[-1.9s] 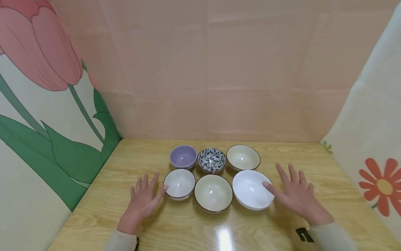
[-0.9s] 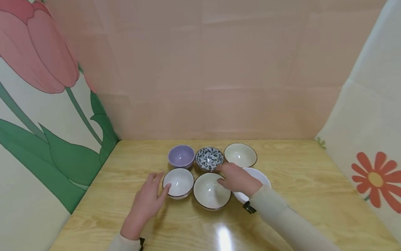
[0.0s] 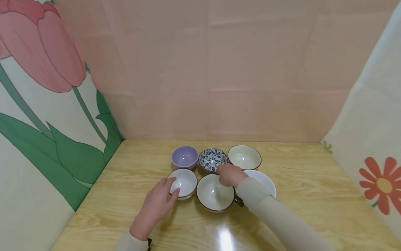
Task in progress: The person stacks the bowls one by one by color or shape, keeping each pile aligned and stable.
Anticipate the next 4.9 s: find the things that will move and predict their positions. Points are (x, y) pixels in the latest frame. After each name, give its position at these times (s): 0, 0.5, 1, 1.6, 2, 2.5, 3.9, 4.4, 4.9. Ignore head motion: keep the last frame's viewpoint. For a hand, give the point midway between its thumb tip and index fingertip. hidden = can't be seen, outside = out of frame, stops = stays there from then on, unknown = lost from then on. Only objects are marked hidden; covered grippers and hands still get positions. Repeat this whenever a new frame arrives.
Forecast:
large cream bowl with brown rim: (215, 193) (214, 194) (215, 188) (224, 185) (241, 184) (254, 185) (258, 186) (255, 187) (255, 188)
left hand: (187, 184) (194, 184) (199, 182) (215, 183) (229, 180) (241, 178) (252, 178) (247, 179) (247, 180)
right hand: (231, 179) (231, 181) (231, 174) (246, 176) (263, 177) (275, 176) (282, 180) (280, 181) (280, 183)

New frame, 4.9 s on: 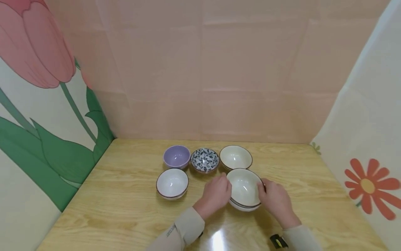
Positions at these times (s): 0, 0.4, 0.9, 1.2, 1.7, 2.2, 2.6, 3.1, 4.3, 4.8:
right hand: (270, 183) (270, 184) (271, 184) (270, 184) (269, 184) (269, 183) (269, 184) (268, 176) (257, 159) (259, 160)

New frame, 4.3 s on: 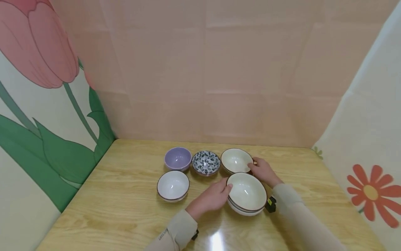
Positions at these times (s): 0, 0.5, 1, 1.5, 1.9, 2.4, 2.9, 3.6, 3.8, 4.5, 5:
medium cream bowl with brown rim: (237, 161) (239, 163) (244, 162) (247, 162) (252, 157) (253, 158) (255, 161) (253, 176) (251, 181) (248, 187) (248, 188)
left hand: (243, 180) (242, 180) (241, 181) (240, 181) (241, 181) (240, 181) (240, 179) (238, 169) (241, 171) (242, 180) (241, 178)
right hand: (259, 162) (260, 164) (266, 165) (270, 166) (275, 161) (277, 160) (278, 161) (275, 172) (273, 175) (271, 181) (270, 185)

